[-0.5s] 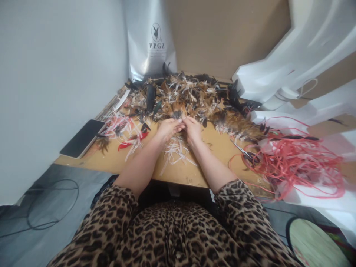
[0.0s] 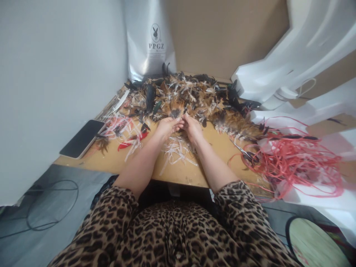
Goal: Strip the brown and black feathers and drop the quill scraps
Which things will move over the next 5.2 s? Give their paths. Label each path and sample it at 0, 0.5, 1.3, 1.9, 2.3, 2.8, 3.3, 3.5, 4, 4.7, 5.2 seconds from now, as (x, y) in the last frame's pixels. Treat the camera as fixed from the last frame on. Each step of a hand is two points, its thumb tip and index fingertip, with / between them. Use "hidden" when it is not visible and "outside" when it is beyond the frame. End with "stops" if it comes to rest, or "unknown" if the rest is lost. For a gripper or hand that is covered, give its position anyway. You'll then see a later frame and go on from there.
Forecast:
bundle of brown feathers: (176, 111) (170, 108) (170, 108) (172, 109) (176, 111) (177, 111) (179, 112) (181, 112) (183, 112) (187, 113) (187, 113)
single brown feather: hidden (193, 114) (188, 114) (189, 111) (185, 112) (184, 112) hidden hidden hidden hidden hidden
left hand: (181, 119)/(181, 121) (176, 115)/(176, 117) (177, 115)/(177, 117) (178, 115)/(178, 117) (182, 120)/(183, 121) (180, 120)/(182, 121) (184, 122)/(183, 124) (185, 122)/(184, 126) (187, 123)/(185, 127) (184, 126)/(185, 127) (184, 126)/(182, 129)
right hand: (185, 113)/(181, 116) (197, 109)/(194, 118) (192, 117)/(190, 118) (191, 114)/(192, 119) (185, 115)/(189, 120) (184, 119)/(186, 120) (183, 118)/(186, 119) (184, 120)/(186, 120) (184, 120)/(186, 121) (180, 120)/(185, 124) (179, 121)/(183, 124)

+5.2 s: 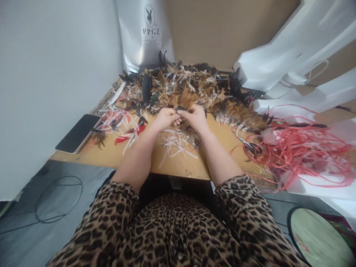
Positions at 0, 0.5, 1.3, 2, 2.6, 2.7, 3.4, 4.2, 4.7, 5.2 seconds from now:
bundle of brown feathers: (185, 103) (185, 101) (171, 96) (166, 95) (167, 96) (167, 96) (171, 99) (178, 104) (188, 109) (184, 121)
thin white tying strip: hidden hidden hidden hidden (171, 134) (171, 132) (182, 116) (185, 114) (185, 121) hidden
left hand: (183, 117)/(181, 120) (182, 115)/(183, 117) (176, 105)/(176, 107) (173, 103)/(174, 104) (174, 103)/(175, 104) (173, 103)/(174, 104) (175, 107)/(177, 107) (180, 114)/(181, 113) (186, 121)/(184, 123) (182, 124)/(180, 127)
right hand: (177, 111)/(181, 115) (178, 110)/(182, 111) (175, 132)/(175, 132) (176, 120)/(178, 122) (173, 134)/(173, 137) (172, 131)/(173, 132) (186, 118)/(184, 119) (190, 115)/(186, 114) (192, 115)/(188, 117) (183, 120)/(182, 122)

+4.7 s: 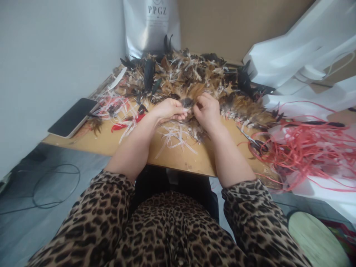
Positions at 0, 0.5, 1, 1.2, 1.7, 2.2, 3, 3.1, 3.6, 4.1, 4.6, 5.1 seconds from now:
bundle of brown feathers: (192, 96) (187, 110) (193, 117) (199, 117) (187, 95) (199, 109) (191, 115) (192, 114) (201, 97) (200, 94) (199, 91) (194, 97)
left hand: (190, 111)/(187, 112) (185, 114)/(182, 117) (191, 123)/(186, 125) (194, 121)/(190, 124) (186, 102)/(184, 107) (194, 112)/(191, 116) (189, 119)/(186, 122) (190, 120)/(187, 123) (192, 108)/(190, 111) (190, 108)/(191, 109) (192, 106)/(189, 110) (189, 106)/(186, 109)
right hand: (196, 104)/(192, 106) (186, 109)/(185, 111) (187, 112)/(188, 113) (191, 110)/(192, 111) (187, 108)/(186, 110) (194, 106)/(195, 108) (189, 110)/(188, 113) (189, 111)/(189, 114) (191, 104)/(191, 106) (191, 103)/(195, 105) (192, 102)/(196, 105) (192, 106)/(195, 107)

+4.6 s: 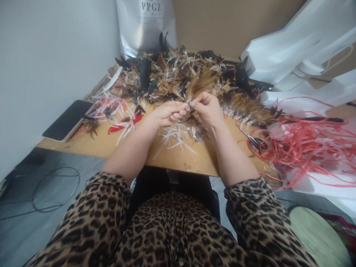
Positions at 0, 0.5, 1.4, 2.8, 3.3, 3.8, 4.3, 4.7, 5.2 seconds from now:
bundle of brown feathers: (196, 90) (191, 96) (186, 112) (183, 112) (182, 113) (183, 113) stops
left hand: (189, 105)/(187, 110) (186, 106)/(184, 108) (186, 115)/(184, 115) (184, 119)/(183, 117) (183, 118)/(180, 115) (182, 120)/(182, 117) (177, 116)/(183, 113) (177, 114)/(184, 112) (179, 113)/(184, 110)
right hand: (189, 102)/(194, 104) (189, 105)/(193, 106) (186, 116)/(186, 118) (186, 116)/(183, 116) (184, 119)/(183, 119) (186, 117)/(183, 117) (182, 118)/(182, 120) (183, 116)/(182, 116) (182, 114)/(181, 114)

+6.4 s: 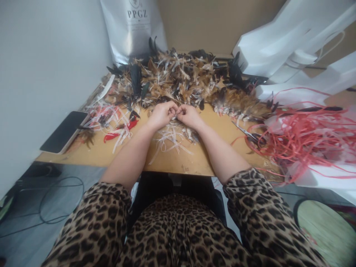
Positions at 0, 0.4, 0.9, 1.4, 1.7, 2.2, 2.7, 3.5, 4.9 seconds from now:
bundle of brown feathers: (177, 111) (177, 111) (176, 110) (176, 109) (176, 108) (176, 108) (177, 106) (177, 108) (182, 96)
left hand: (172, 115)/(178, 112) (172, 115)/(178, 112) (172, 114)/(178, 112) (173, 114)/(174, 114) (171, 116)/(172, 115) (170, 117)/(171, 118) (173, 112)/(171, 112) (173, 116)/(174, 113) (179, 105)/(175, 104)
right hand: (178, 117)/(176, 115) (178, 116)/(176, 116) (177, 116)/(176, 115) (180, 113)/(178, 114) (181, 113)/(179, 113) (183, 113)/(181, 113) (182, 111)/(181, 112) (176, 108)/(178, 107) (177, 106)/(182, 108)

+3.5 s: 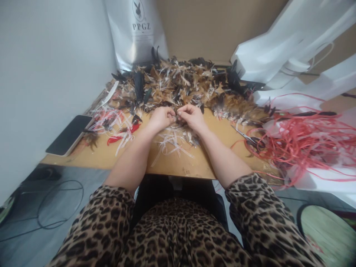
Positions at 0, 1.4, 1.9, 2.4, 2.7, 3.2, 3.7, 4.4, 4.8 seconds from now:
bundle of brown feathers: (178, 112) (183, 101) (181, 101) (180, 102) (181, 102) (182, 101) (218, 93) (238, 109) (238, 109)
left hand: (174, 120)/(175, 117) (180, 109)/(177, 109) (181, 108)/(176, 109) (179, 104)/(175, 108) (184, 113)/(180, 112) (183, 114)/(180, 114) (181, 111)/(179, 110) (179, 111)/(178, 111) (175, 107)/(175, 106)
right hand: (178, 112)/(179, 112) (178, 110)/(183, 113) (179, 107)/(184, 111) (177, 110)/(182, 113) (180, 108)/(184, 111) (179, 109)/(183, 112) (220, 95)/(223, 100) (231, 113)/(231, 116) (241, 104)/(242, 104)

